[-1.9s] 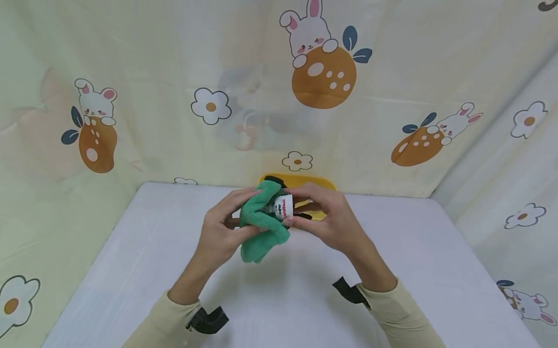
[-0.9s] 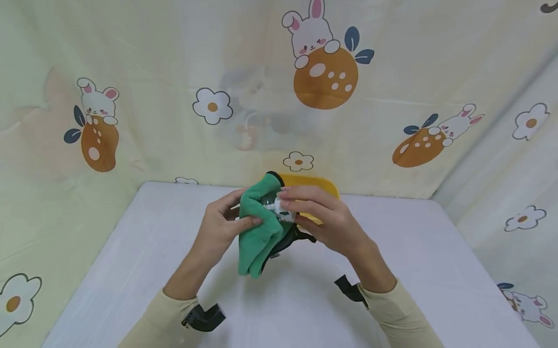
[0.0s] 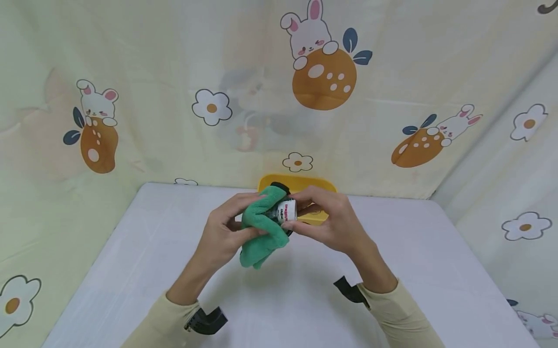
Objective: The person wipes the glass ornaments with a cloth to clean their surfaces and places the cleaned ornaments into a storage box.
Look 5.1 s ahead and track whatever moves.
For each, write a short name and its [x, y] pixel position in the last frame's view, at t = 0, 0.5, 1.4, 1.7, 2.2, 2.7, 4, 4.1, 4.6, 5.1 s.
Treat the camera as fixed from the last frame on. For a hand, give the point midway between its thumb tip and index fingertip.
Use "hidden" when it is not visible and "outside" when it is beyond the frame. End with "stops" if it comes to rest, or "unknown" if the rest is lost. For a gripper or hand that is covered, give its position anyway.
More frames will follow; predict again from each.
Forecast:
green cloth with black trim: [262, 226] [259, 224] [262, 229] [259, 225] [257, 219] [258, 219] [257, 211] [257, 211] [253, 212] [251, 212]
left hand: [276, 212] [275, 209] [274, 207] [269, 205] [267, 202] [269, 202] [268, 201] [267, 200] stops
right hand: [297, 214] [294, 214] [289, 212] [292, 211] [293, 206] [289, 213] [289, 203] [288, 200] [288, 210] [286, 213]

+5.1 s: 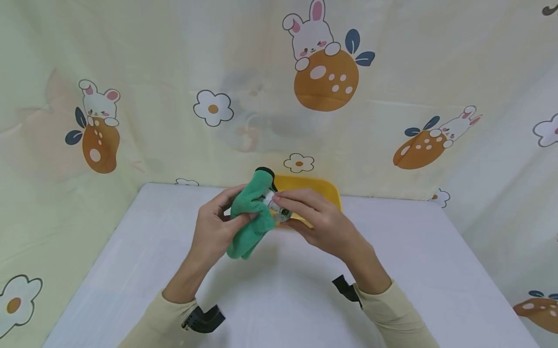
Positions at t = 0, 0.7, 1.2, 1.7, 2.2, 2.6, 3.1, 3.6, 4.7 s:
green cloth with black trim: [252, 214] [257, 213] [255, 211] [255, 217] [255, 221] [256, 218] [255, 217] [259, 223] [218, 228]
glass globe ornament with white base: [277, 207] [279, 203] [278, 205] [278, 206] [279, 208] [279, 207] [275, 204] [279, 207] [307, 182]
left hand: [264, 199] [265, 202] [265, 200] [266, 201] [268, 205] [267, 205] [265, 202] [269, 206] [222, 213]
right hand: [287, 214] [291, 205] [287, 208] [290, 214] [289, 214] [291, 211] [293, 208] [290, 211] [317, 182]

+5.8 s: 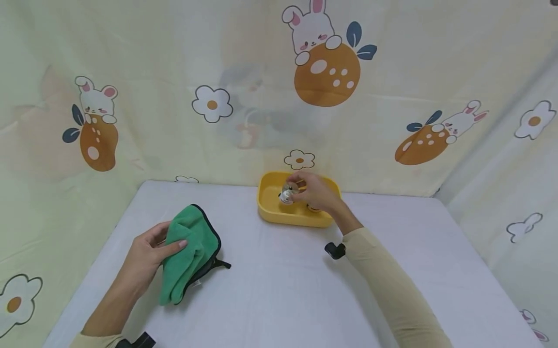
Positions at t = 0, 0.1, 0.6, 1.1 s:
green cloth with black trim: [192, 252] [190, 253] [191, 256] [205, 267]
left hand: [198, 230] [195, 230] [200, 234] [216, 241]

